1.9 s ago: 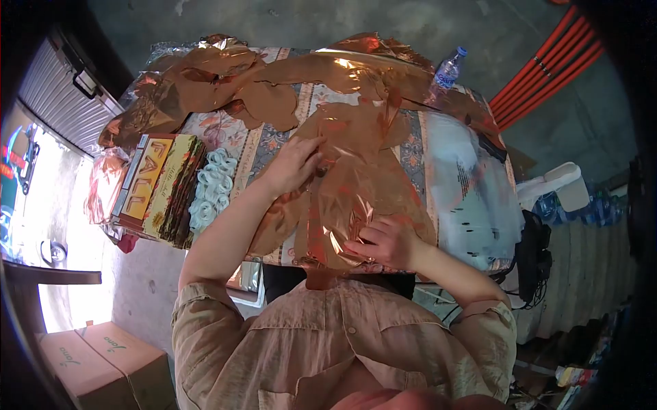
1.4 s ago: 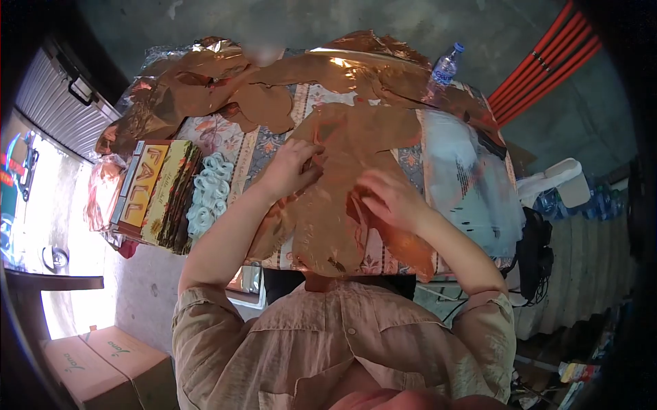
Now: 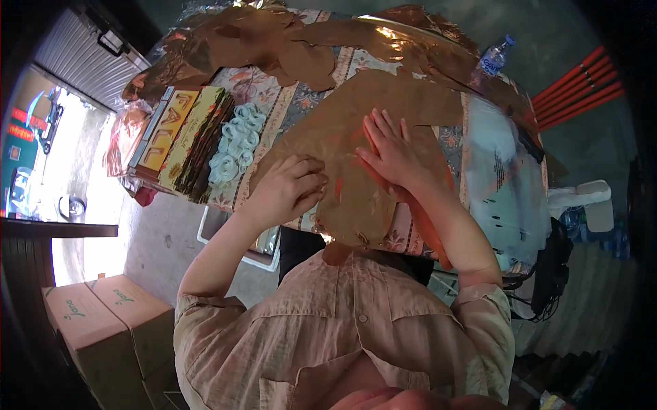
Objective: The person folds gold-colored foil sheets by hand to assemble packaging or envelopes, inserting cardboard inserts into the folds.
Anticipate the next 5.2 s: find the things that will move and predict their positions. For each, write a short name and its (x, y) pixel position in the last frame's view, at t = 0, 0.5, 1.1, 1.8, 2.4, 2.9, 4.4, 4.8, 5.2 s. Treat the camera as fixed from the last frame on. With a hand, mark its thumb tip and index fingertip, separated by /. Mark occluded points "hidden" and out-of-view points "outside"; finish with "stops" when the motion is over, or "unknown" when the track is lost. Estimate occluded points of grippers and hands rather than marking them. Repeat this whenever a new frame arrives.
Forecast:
gold foil sheet: (353, 156) (355, 150) (354, 154) (361, 154) (381, 148) (386, 154) stops
left hand: (317, 197)/(322, 183) (316, 199)/(324, 181) (309, 200)/(319, 180) (309, 182)/(324, 168) (394, 103)/(400, 100) (393, 107)/(399, 101) (400, 117)/(407, 102) stops

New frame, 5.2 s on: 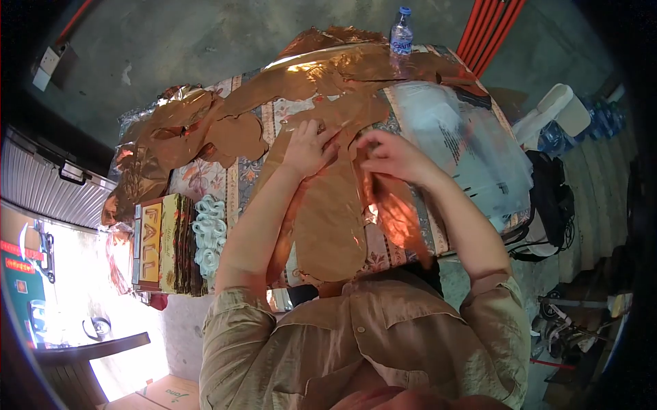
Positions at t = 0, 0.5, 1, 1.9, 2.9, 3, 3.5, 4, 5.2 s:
gold foil sheet: (339, 187) (326, 182) (321, 184) (324, 189) (322, 187) (321, 187) (317, 190) (320, 193) (318, 186)
left hand: (335, 147)/(338, 128) (324, 147)/(326, 137) (326, 145)/(330, 135) (327, 146)/(330, 133) (322, 148)/(323, 130) (320, 146)/(324, 132) (320, 146)/(322, 138) (321, 147)/(324, 137) (292, 107)/(296, 99)
right hand: (363, 168)/(361, 152) (306, 212)/(292, 191) (311, 90)/(312, 80) (435, 273)/(430, 273) (312, 160)/(321, 122) (327, 161)/(334, 124) (325, 230)/(325, 187) (329, 194)/(333, 154) unknown

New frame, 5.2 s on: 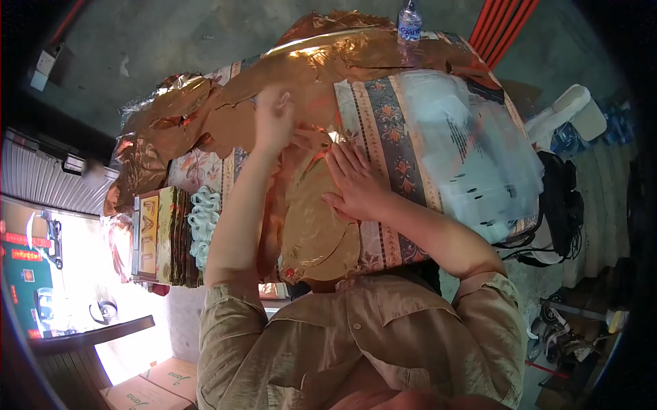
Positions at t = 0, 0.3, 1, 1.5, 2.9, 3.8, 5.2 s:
gold foil sheet: (314, 179) (314, 176) (315, 176) (303, 189) (316, 183) stops
left hand: (287, 97)/(292, 88) (332, 118)/(335, 108) (331, 108)/(334, 94) (265, 197)/(263, 186) (339, 223)/(338, 201) (305, 203)/(303, 168) (302, 165)/(294, 139)

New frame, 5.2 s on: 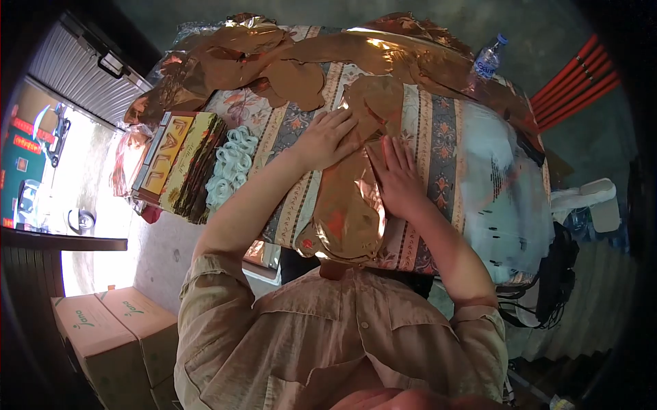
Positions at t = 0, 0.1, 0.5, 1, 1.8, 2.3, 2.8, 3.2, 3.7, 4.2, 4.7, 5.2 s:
left hand: (352, 143)/(354, 117) (354, 149)/(355, 117) (359, 159)/(355, 117) (358, 160)/(356, 118) (329, 196)/(335, 173) (329, 201)/(338, 174) (329, 198)/(336, 173) (319, 197)/(333, 174) (314, 261)/(318, 249) (323, 260)/(325, 249) (313, 250)/(317, 239) (317, 249)/(323, 234)

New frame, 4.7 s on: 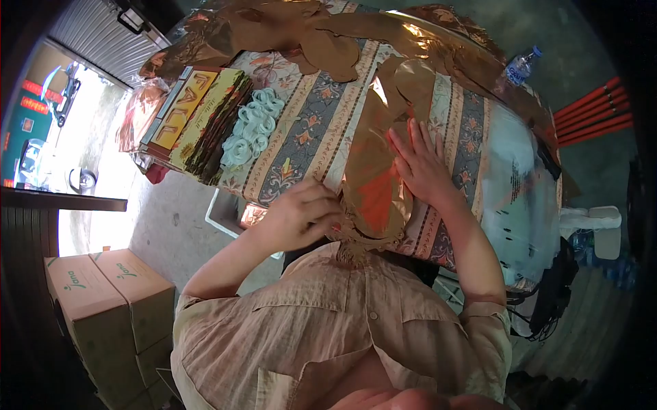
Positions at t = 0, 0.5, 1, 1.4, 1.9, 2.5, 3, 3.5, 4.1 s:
gold foil sheet: (380, 152) (385, 148) (385, 149) (382, 148) (385, 146) (385, 144) (382, 163) (378, 194) (377, 205)
left hand: (334, 225)/(340, 213) (337, 224)/(346, 209) (347, 161)/(356, 147) (349, 169)/(357, 150) (356, 144)/(365, 129) (375, 105)/(381, 90) (336, 181)/(367, 163) (335, 230)/(358, 216) (345, 226)/(362, 216)

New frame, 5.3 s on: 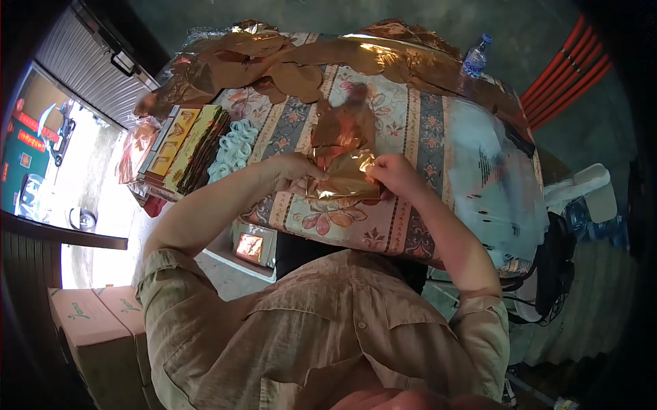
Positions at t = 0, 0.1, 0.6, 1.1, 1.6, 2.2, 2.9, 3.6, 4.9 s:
left hand: (326, 176)/(325, 176) (327, 176)/(327, 175) (316, 170)/(319, 157) (296, 179)/(304, 169) (301, 184)/(310, 165) (312, 183)/(310, 148) (314, 183)/(311, 149) (317, 192)/(314, 152) (307, 174)/(315, 161)
right hand: (367, 169)/(372, 179) (366, 168)/(371, 178) (368, 167)/(374, 178) (369, 165)/(373, 177) (373, 167)/(375, 178) (374, 167)/(379, 176) (375, 188)/(380, 164) (376, 192)/(381, 159) (344, 196)/(351, 156)

